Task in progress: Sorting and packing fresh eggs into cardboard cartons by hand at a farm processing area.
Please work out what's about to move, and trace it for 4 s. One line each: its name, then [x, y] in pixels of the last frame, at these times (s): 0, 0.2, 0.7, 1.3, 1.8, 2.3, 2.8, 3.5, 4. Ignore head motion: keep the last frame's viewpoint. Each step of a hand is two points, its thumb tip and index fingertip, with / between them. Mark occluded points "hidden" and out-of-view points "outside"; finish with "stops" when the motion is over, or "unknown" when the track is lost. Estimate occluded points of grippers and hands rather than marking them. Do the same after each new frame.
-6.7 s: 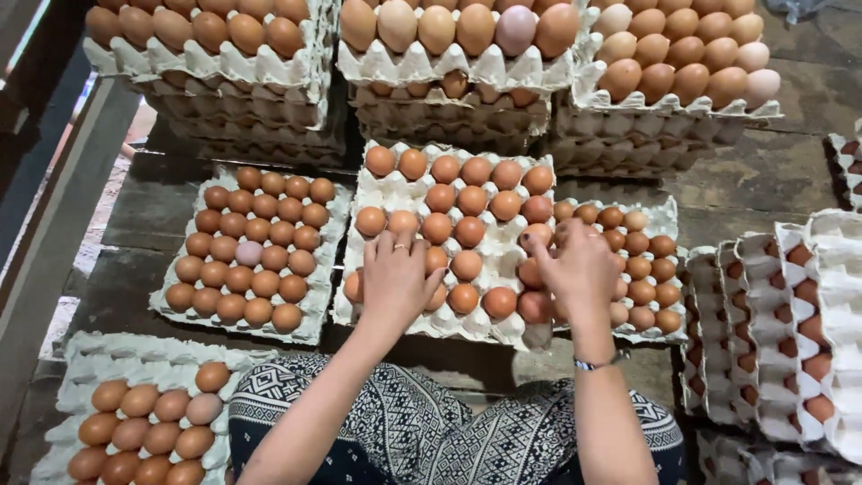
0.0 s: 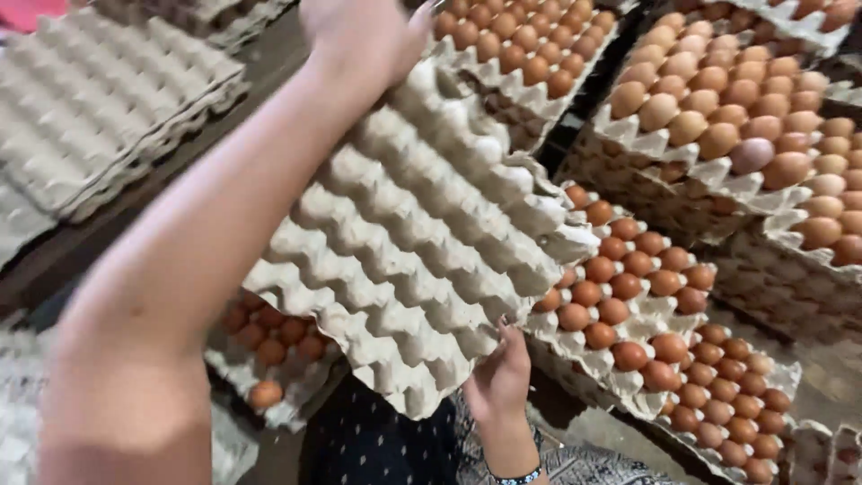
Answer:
empty cardboard egg tray: [411, 242] [441, 227] [428, 212] [432, 207] [436, 213] [439, 214] [415, 216] [402, 332] [405, 329]
right hand: [496, 325]/[486, 295] [492, 296]/[505, 276] [481, 233]/[478, 239] [457, 276]/[490, 260] [456, 279]/[491, 267] [456, 289]/[470, 278] [453, 331]/[466, 295] [562, 431]/[564, 413] [562, 381]/[557, 362]

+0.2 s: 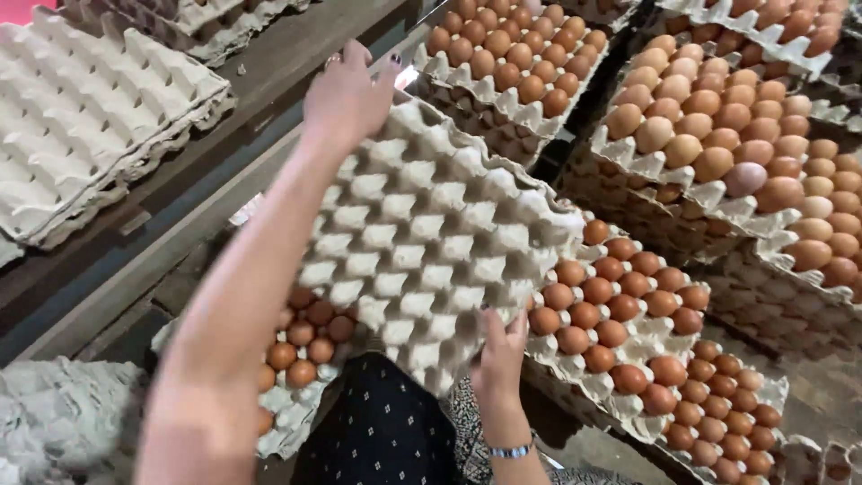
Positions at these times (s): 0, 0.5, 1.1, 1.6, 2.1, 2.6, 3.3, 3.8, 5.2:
empty cardboard egg tray: [431, 242] [415, 219] [417, 211] [422, 217] [426, 219] [402, 226] [395, 346] [398, 346] [360, 350]
left hand: [389, 67]/[358, 70] [426, 368]/[410, 329] [431, 347]/[423, 317] [432, 349]/[425, 319] [432, 351]/[424, 323] [397, 370]/[398, 352] [346, 447]/[358, 413] [350, 449]/[368, 432] [320, 455]/[330, 431]
right hand: [488, 312]/[499, 288] [471, 239]/[468, 243] [448, 281]/[480, 263] [446, 285]/[482, 270] [448, 296]/[461, 284] [448, 346]/[459, 306] [565, 444]/[566, 425] [563, 395]/[558, 376] [502, 385]/[501, 375]

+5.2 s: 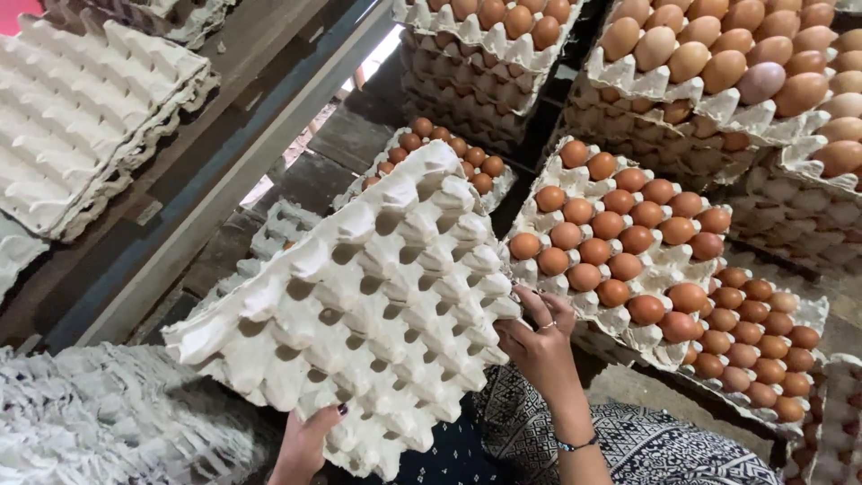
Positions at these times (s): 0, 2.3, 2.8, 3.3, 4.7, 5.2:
empty cardboard egg tray: [364, 313] [384, 251] [395, 260] [385, 272] [426, 182] [425, 175]
left hand: [337, 411]/[345, 390] [338, 286]/[364, 277] [357, 276]/[383, 260] [341, 291]/[364, 267] [406, 209]/[373, 217] [435, 218]/[416, 198]

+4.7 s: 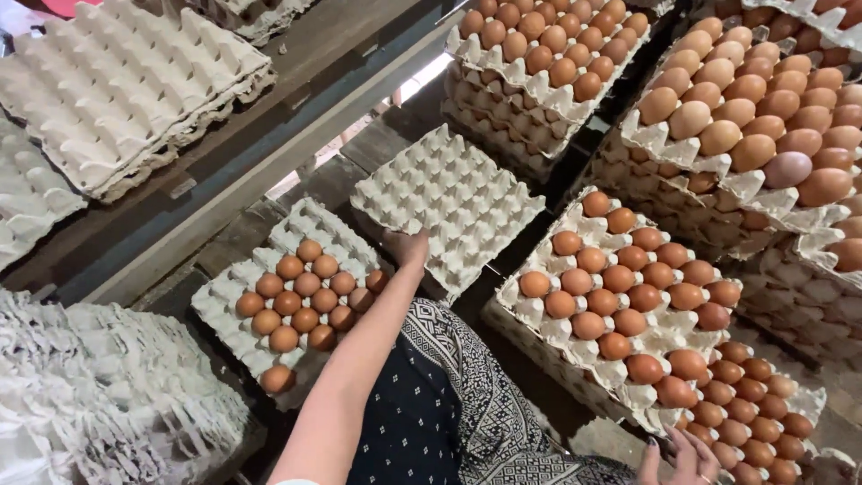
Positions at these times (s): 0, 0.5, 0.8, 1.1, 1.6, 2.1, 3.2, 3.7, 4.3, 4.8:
light brown egg: [576, 282] [576, 282] [576, 282] [576, 282] [574, 265] [518, 339] [441, 246] stops
reddish brown egg: [644, 368] [644, 368] [644, 368] [640, 357] [658, 371] [590, 384] [516, 426] [501, 356] [464, 267] [463, 260]
left hand: [424, 230]/[390, 232] [452, 242]/[435, 220] [518, 254]/[518, 230] [578, 289]/[575, 261] [573, 267]/[570, 256] [518, 312]/[527, 317] [442, 259]/[446, 234] [446, 256]/[445, 236] [448, 260]/[438, 234] [450, 260]/[445, 240]
right hand: [652, 450]/[670, 432] [650, 436]/[660, 415] [667, 406]/[683, 385] [639, 376]/[651, 335] [645, 379]/[678, 360] [601, 373]/[598, 372] [517, 437]/[518, 408] [496, 372]/[511, 341] [457, 281]/[475, 259] [456, 278]/[467, 254]

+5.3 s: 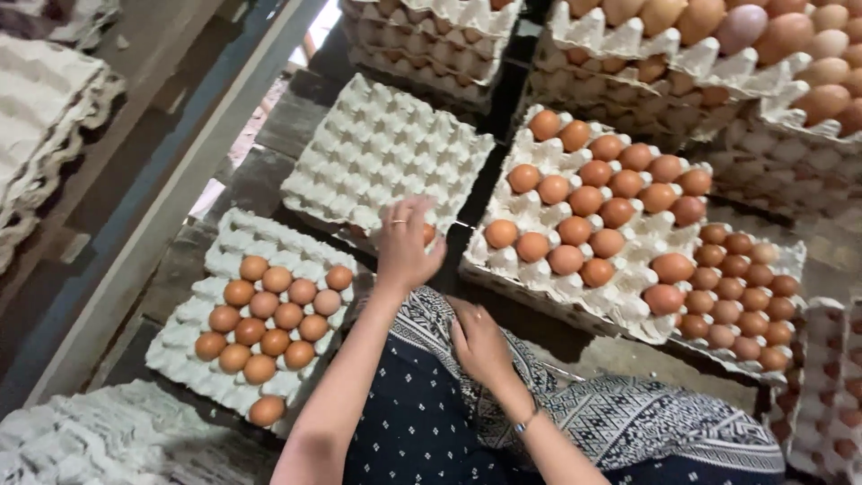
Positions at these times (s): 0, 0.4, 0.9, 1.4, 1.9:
orange-brown egg: [597, 271] [597, 269] [598, 291] [636, 395] [794, 298]
left hand: [440, 239]/[438, 200] [587, 276]/[605, 245] [595, 317]/[607, 273] [663, 385]/[669, 387] [551, 382]/[567, 378]
right hand: [452, 322]/[450, 300] [477, 362]/[486, 328] [497, 350]/[493, 334] [625, 382]/[616, 372] [799, 313]/[813, 293]

